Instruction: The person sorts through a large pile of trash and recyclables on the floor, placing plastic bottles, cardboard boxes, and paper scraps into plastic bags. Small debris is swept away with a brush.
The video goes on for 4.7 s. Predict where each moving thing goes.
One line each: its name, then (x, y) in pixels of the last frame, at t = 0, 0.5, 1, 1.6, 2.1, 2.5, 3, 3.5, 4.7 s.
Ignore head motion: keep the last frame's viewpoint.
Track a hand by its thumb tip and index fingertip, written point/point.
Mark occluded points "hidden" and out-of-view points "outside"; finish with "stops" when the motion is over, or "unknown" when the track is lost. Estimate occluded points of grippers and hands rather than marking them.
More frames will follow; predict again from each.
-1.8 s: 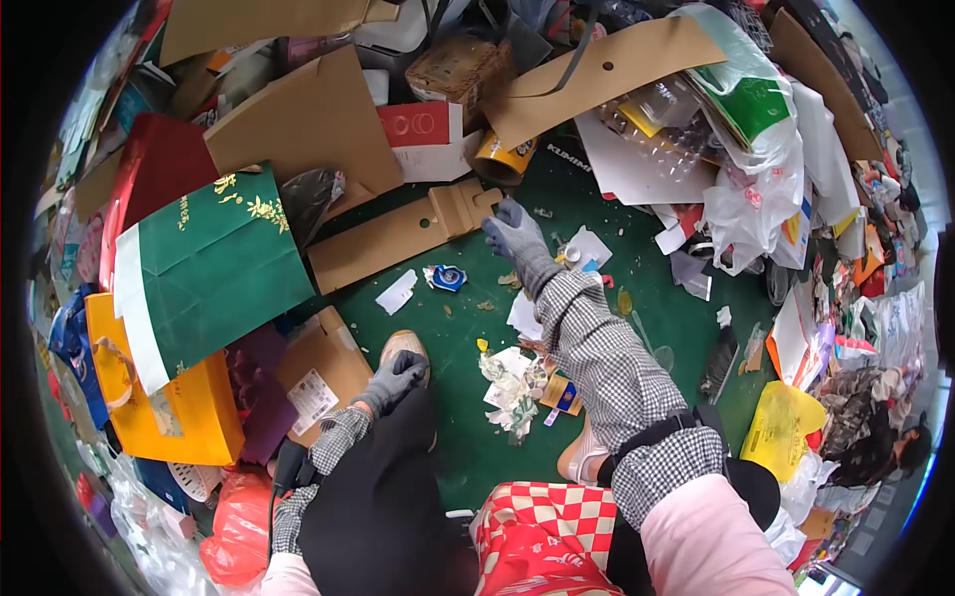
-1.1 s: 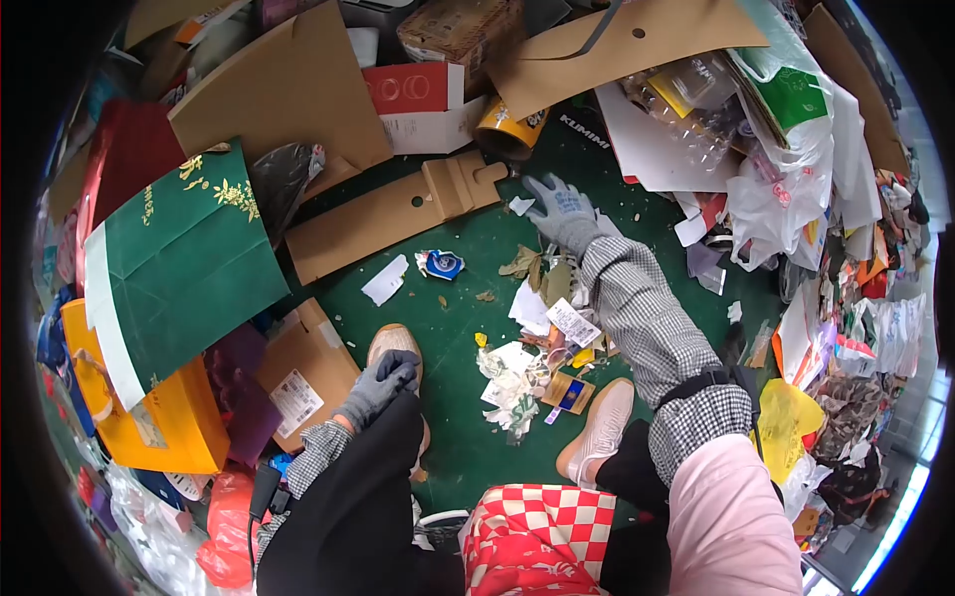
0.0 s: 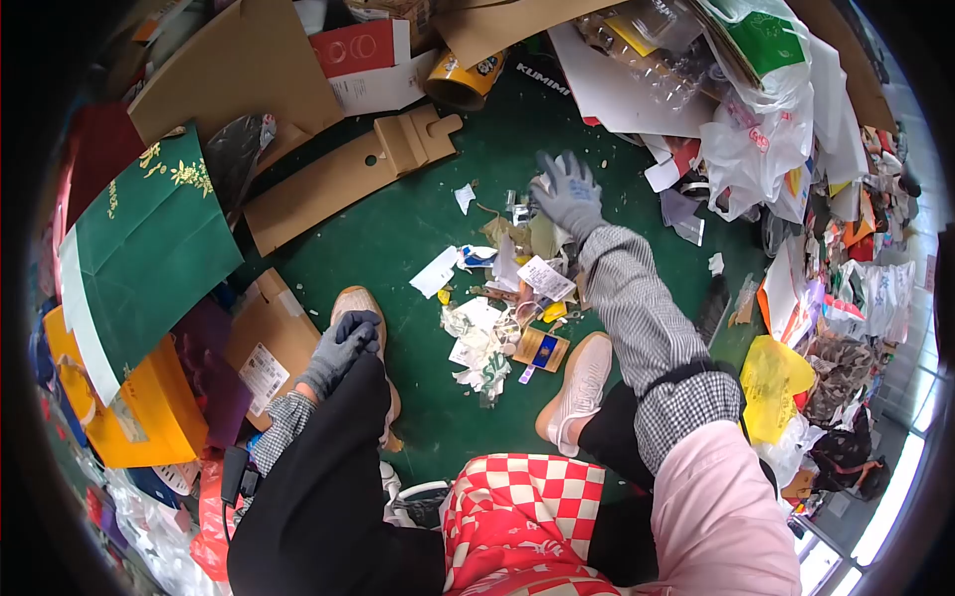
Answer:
gold and blue cigarette box: (540, 350) (534, 349) (527, 348) (585, 291) (413, 330) (363, 319) stops
small brown cardboard piece: hidden (595, 290) (595, 290) (596, 279) (497, 290) (383, 303) stops
pile of paper scraps and debris: (500, 316) (504, 309) (502, 299) (506, 295) (506, 295) (503, 289) (532, 287) (530, 290) (531, 296)
left hand: (368, 325)/(376, 322) (368, 324)/(375, 320) (365, 326)/(374, 320) (365, 323)/(373, 318) (391, 333)/(403, 316) (346, 317)/(360, 304) stops
right hand: (527, 193)/(539, 161) (490, 358)/(482, 322) (529, 369)/(530, 336) (583, 302)/(600, 274) (420, 349)/(441, 276) (478, 332)/(457, 307) (554, 305)/(569, 280) (558, 250)/(575, 223) (604, 278)/(599, 260)

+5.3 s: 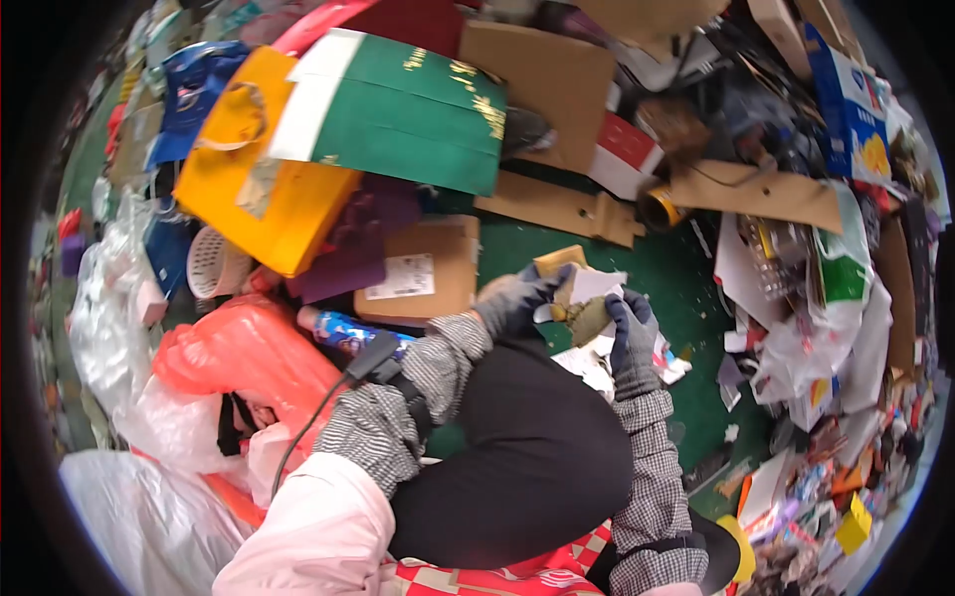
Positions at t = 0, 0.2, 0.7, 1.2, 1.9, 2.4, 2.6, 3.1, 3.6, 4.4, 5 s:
gold and blue cigarette box: (560, 265) (543, 249) (607, 262) (631, 252) hidden hidden hidden hidden hidden hidden hidden
small brown cardboard piece: (570, 301) (576, 299) (593, 296) (621, 290) hidden hidden hidden hidden hidden hidden hidden
yellow gift bag: (261, 171) (261, 171) (261, 171) (242, 178) (127, 234) (241, 311) stops
flattened purple and brown cardboard box: (355, 238) (355, 238) (355, 238) (355, 238) (341, 209) (332, 188) (341, 191) (209, 371) (686, 423) (767, 398) (730, 430)
pale paper card: (597, 285) (569, 265) (627, 298) (661, 288) hidden hidden hidden hidden hidden hidden hidden
left hand: (560, 279)/(563, 269) (561, 269)/(553, 246) (267, 142)/(237, 139) (192, 186)/(183, 175) (128, 200)/(119, 182) (304, 253)/(298, 254) (298, 267)/(300, 268) (196, 396)/(183, 355) outside (711, 397)/(713, 353) (684, 438)/(709, 367)
right hand: (611, 298)/(614, 293) (577, 281)/(593, 270) (624, 312)/(636, 288) (661, 305)/(679, 266) (461, 135)/(493, 29) (645, 417)/(664, 384) (653, 434)/(671, 404) (545, 415)/(569, 318) (848, 539)/(876, 436) (762, 527)/(776, 508) (757, 543)/(766, 507)

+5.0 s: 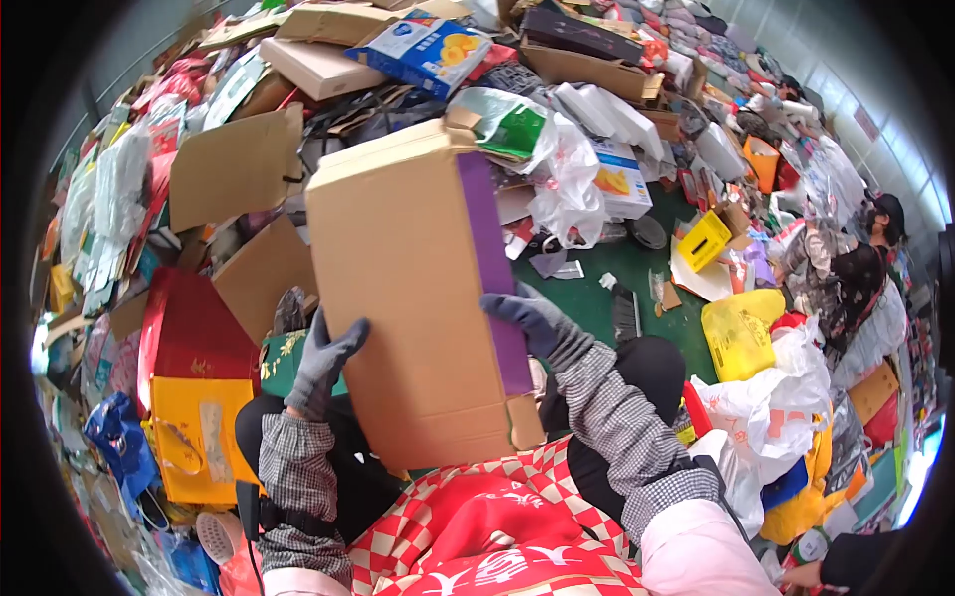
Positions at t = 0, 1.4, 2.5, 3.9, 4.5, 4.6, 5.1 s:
flattened purple and brown cardboard box: (421, 295) (426, 279) (430, 293) (431, 424) (429, 384) (420, 378) (393, 402)
left hand: (352, 327)/(341, 297) (335, 333)/(344, 310) (362, 349)/(363, 331) (429, 384)/(412, 377) (391, 340)/(384, 339) (389, 331)/(377, 336) (383, 333)/(376, 332)
right hand: (488, 299)/(476, 285) (538, 239)/(507, 242) (529, 224)/(524, 199) (447, 383)/(450, 366) (464, 384)/(460, 353) (463, 383)/(461, 366) (445, 415)/(431, 391)

